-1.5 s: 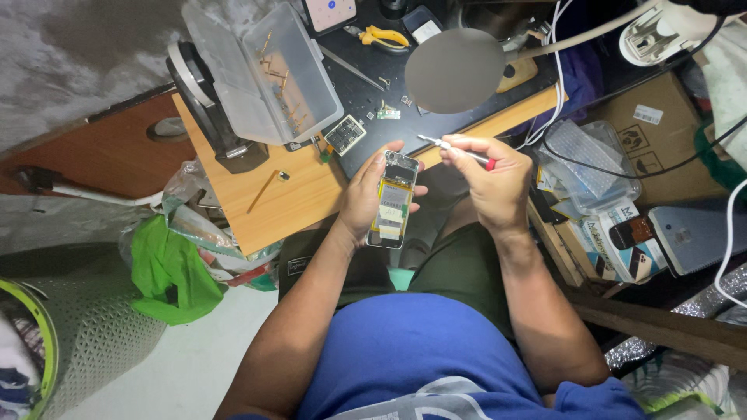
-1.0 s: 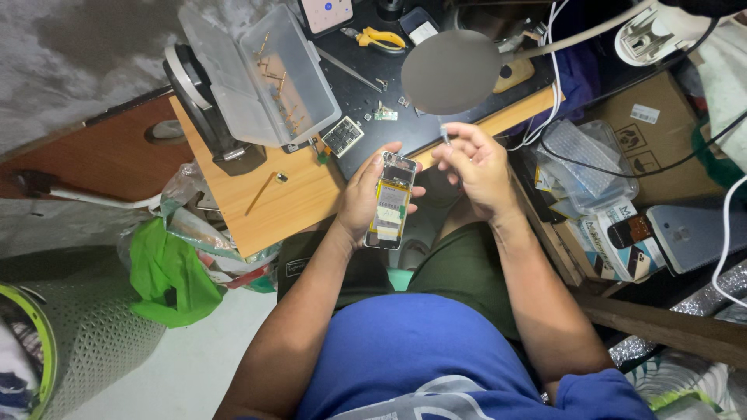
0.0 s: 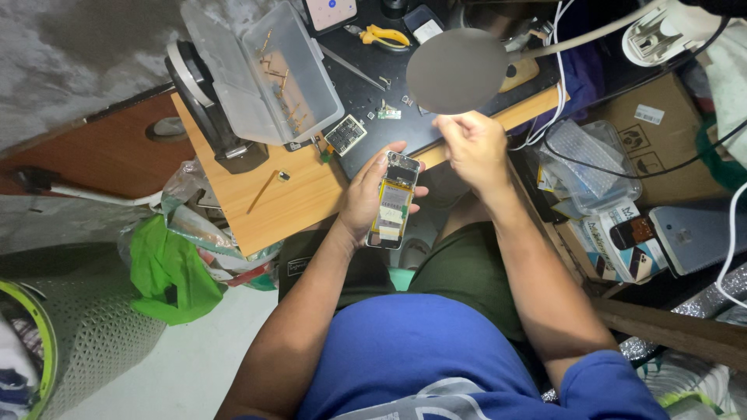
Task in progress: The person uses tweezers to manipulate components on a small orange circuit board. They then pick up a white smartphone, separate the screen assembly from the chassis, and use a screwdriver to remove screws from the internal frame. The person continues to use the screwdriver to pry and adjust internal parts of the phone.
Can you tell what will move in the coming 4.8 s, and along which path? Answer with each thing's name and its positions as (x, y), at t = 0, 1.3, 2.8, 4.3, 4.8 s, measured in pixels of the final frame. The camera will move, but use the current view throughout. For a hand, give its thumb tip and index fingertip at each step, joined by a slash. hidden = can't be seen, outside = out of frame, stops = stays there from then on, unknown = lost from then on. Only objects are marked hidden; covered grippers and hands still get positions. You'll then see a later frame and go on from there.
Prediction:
silver precision screwdriver with red cap: (448, 142) (451, 208) (451, 164) stops
right hand: (442, 118)/(437, 119) (451, 230)/(447, 194) (445, 164)/(439, 155) (446, 165)/(450, 149) (449, 170)/(450, 152)

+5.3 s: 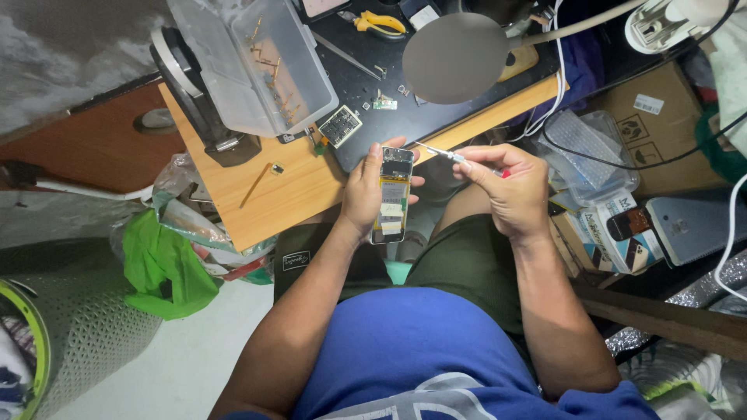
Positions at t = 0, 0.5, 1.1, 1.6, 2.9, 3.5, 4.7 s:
opened white smartphone with exposed battery: (393, 196) (394, 196) (393, 196) (394, 196) (499, 235) (401, 184) (375, 159)
silver precision screwdriver with red cap: (462, 160) (443, 174) (458, 194) (463, 124) hidden hidden (461, 136)
left hand: (374, 144)/(404, 138) (375, 144)/(406, 139) (376, 144)/(405, 140) (376, 144)/(405, 139) (461, 163)/(513, 158) (367, 132)/(402, 118) (362, 106)/(395, 108)
right hand: (464, 165)/(465, 154) (445, 167)/(435, 155) (452, 160)/(436, 164) (443, 112)/(444, 102) (321, 298)/(325, 305) (344, 286)/(349, 292) (445, 129)/(443, 123)

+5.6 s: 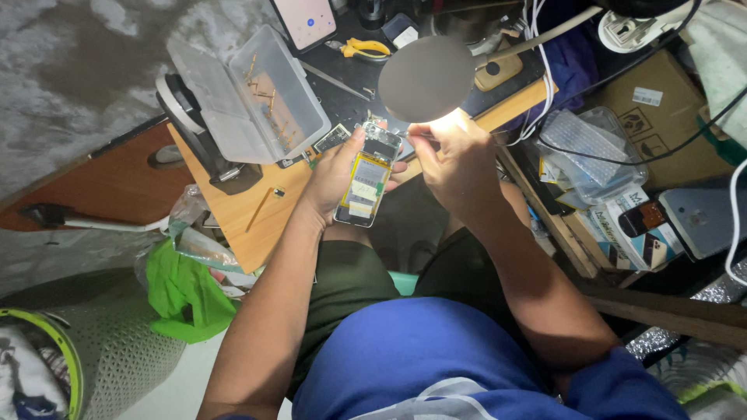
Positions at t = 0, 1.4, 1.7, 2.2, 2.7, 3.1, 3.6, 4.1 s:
right hand: (414, 134)/(418, 126) (415, 145)/(413, 136) (416, 148)/(410, 138) (415, 148)/(410, 137) (413, 147)/(410, 136) (413, 148)/(410, 138) (413, 149)/(409, 137) (432, 148)/(433, 137)

